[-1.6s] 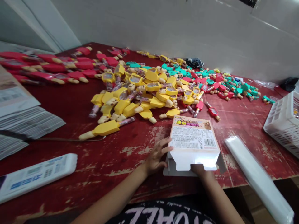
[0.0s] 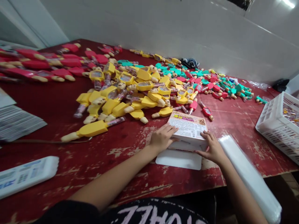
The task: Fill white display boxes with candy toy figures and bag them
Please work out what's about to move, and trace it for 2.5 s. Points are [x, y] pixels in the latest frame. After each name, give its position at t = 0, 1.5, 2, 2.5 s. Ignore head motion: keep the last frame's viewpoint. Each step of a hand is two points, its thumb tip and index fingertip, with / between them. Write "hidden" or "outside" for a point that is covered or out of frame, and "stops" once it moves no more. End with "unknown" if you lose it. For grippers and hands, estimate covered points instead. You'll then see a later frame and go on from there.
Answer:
white display box with printed outside: [185, 136] [201, 115] [200, 109] [198, 108]
left hand: [177, 138]/[178, 129] [189, 152]/[191, 150] [192, 152]/[192, 145] [191, 150]/[191, 143]
right hand: [200, 147]/[200, 134] [224, 158]/[215, 144] [222, 105]/[220, 115] [222, 130]/[219, 127]

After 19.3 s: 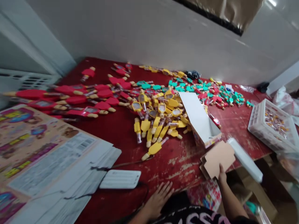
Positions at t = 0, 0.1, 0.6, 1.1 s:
left hand: [163, 206]/[174, 190] [164, 216]/[174, 190] stops

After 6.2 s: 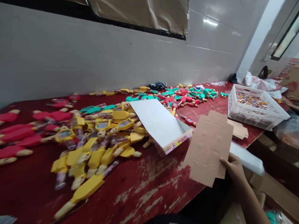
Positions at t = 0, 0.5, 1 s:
single brown cardboard insert: [209, 148] [172, 172] [164, 182]
right hand: [219, 158]/[218, 155] [183, 187]/[188, 176] [164, 188]/[175, 168]

